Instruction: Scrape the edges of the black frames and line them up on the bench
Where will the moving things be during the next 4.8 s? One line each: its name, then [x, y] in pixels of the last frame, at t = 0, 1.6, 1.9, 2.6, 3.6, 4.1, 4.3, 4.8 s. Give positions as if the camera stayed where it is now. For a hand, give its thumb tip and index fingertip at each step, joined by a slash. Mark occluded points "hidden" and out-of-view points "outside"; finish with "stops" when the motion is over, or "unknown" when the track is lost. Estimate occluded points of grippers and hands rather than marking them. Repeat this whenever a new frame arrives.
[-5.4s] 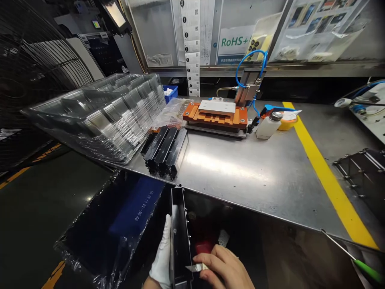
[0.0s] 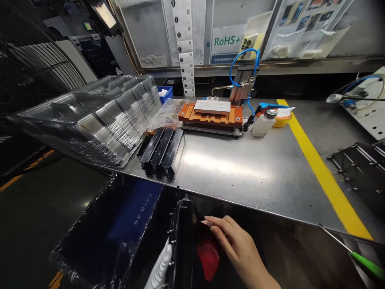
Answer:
black rectangular frame with window: hidden hidden hidden [173, 229] [190, 253] [185, 248] stops
metal utility knife: [206, 222] hidden hidden [216, 237] hidden [217, 245] [215, 248] [219, 244]

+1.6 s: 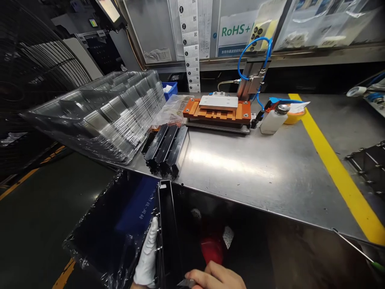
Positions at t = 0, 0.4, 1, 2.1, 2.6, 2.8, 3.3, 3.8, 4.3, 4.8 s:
black rectangular frame with window: hidden hidden [176, 226] [193, 251] [188, 246] [189, 246] [190, 245] [177, 231] [175, 233] [179, 234]
metal utility knife: hidden hidden [220, 236] hidden [221, 245] [219, 248] [223, 244] [215, 238] [216, 262] [232, 238]

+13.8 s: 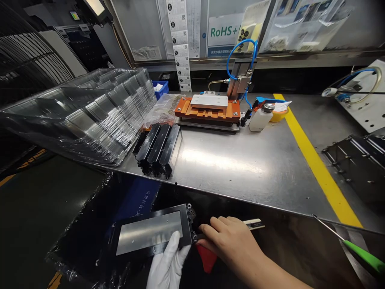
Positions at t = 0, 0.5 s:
black rectangular frame with window: [151, 231] [159, 228]
left hand: [181, 238]/[181, 233] [187, 234]/[194, 240]
right hand: [197, 236]/[204, 231] [201, 250]/[213, 243]

